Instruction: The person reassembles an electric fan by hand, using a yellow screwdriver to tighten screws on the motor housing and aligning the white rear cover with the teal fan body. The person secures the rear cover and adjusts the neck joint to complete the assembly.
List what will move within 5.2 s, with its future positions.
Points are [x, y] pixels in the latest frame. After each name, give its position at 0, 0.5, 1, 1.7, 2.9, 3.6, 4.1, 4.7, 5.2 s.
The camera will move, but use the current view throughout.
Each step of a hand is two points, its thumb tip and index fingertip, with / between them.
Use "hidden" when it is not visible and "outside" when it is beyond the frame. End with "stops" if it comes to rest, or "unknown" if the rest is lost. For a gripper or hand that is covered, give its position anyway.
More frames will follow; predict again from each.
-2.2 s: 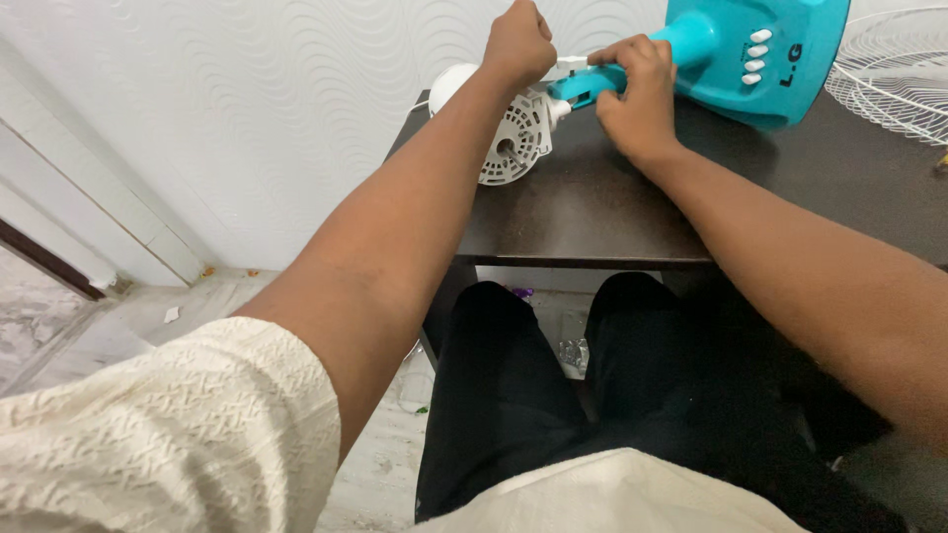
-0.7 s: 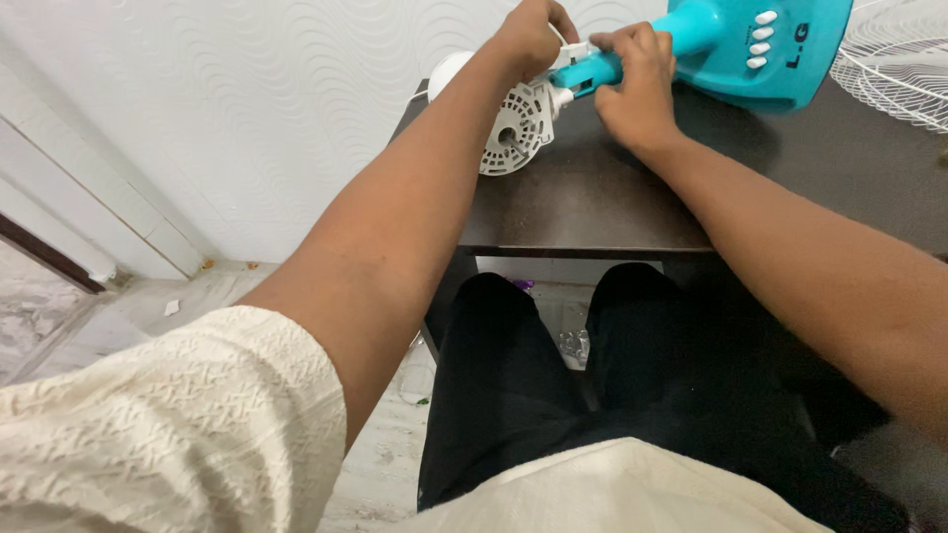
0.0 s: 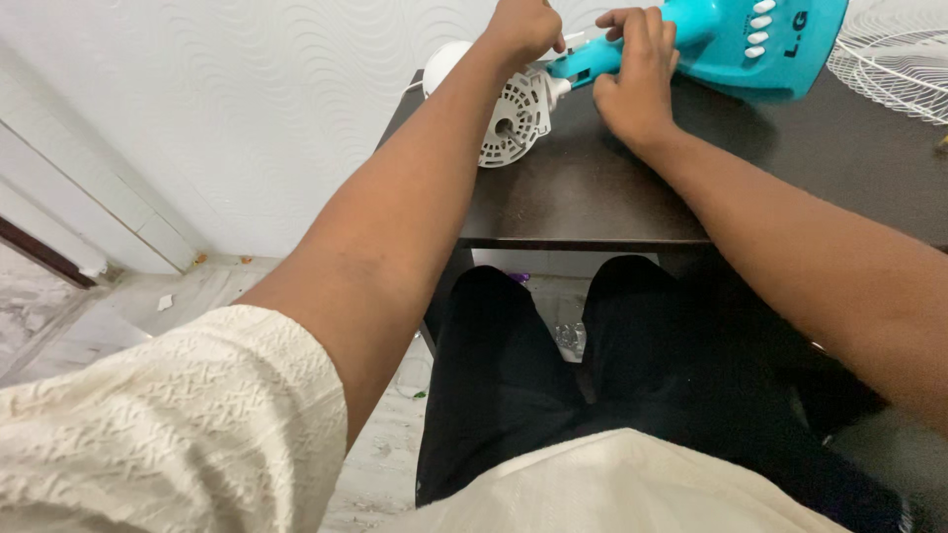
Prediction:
left hand: [553, 37]/[560, 45] [554, 49]/[575, 37] [552, 27]/[546, 28] outside/[582, 38] [588, 36]/[572, 56] [591, 19]/[575, 45] [574, 11]/[555, 41] [579, 7]/[564, 44] [575, 36]/[562, 35]
right hand: [616, 84]/[604, 30] [604, 88]/[592, 44] [607, 91]/[597, 25] [602, 90]/[580, 64] [604, 92]/[593, 40] [600, 95]/[587, 55] [598, 98]/[582, 56] [605, 94]/[591, 44] [606, 92]/[590, 55]

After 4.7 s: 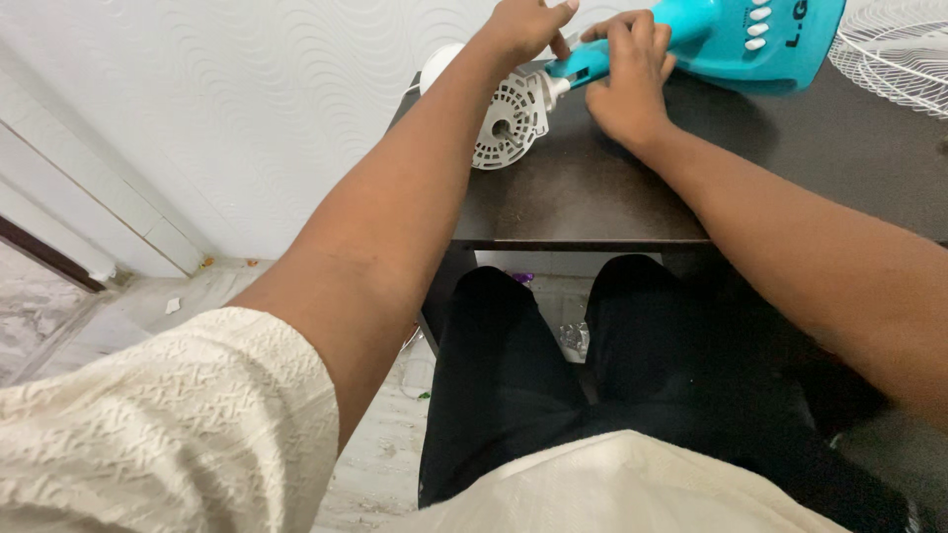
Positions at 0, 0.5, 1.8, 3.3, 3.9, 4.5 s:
left hand: [578, 5]/[564, 42] [575, 33]/[562, 33] [560, 42]/[558, 28] [525, 29]/[531, 27] [533, 43]/[535, 42] [530, 57]/[541, 56]
right hand: [606, 91]/[590, 42] [606, 90]/[590, 52] [626, 70]/[614, 34] [607, 44]/[569, 28] [559, 56]/[589, 58] [615, 36]/[593, 32]

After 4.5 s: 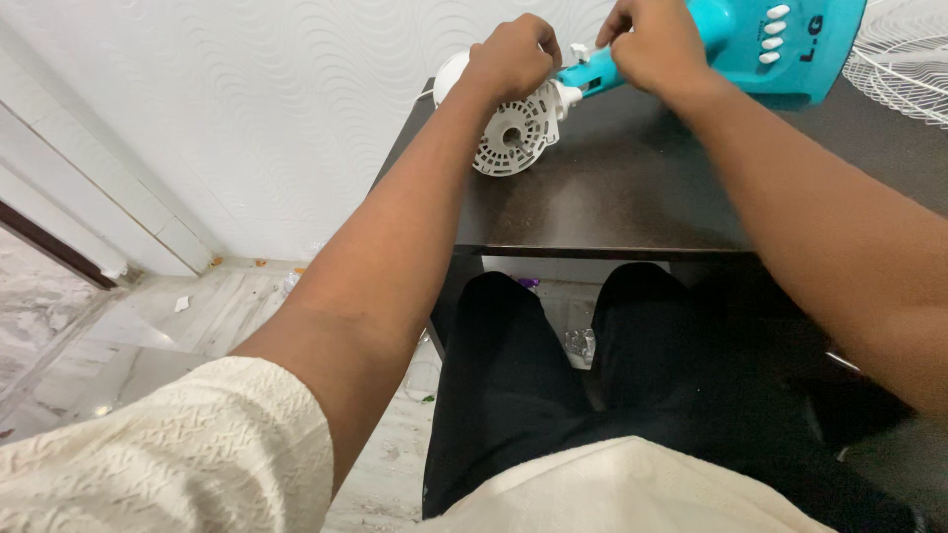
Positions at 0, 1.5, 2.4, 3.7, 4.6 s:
left hand: [542, 64]/[552, 63] [538, 70]/[574, 43] [552, 73]/[565, 37] [541, 66]/[555, 27] [543, 67]/[556, 41]
right hand: [627, 44]/[605, 40] [621, 62]/[592, 31] [622, 62]/[602, 53] [607, 29]/[588, 14] [584, 44]/[586, 36]

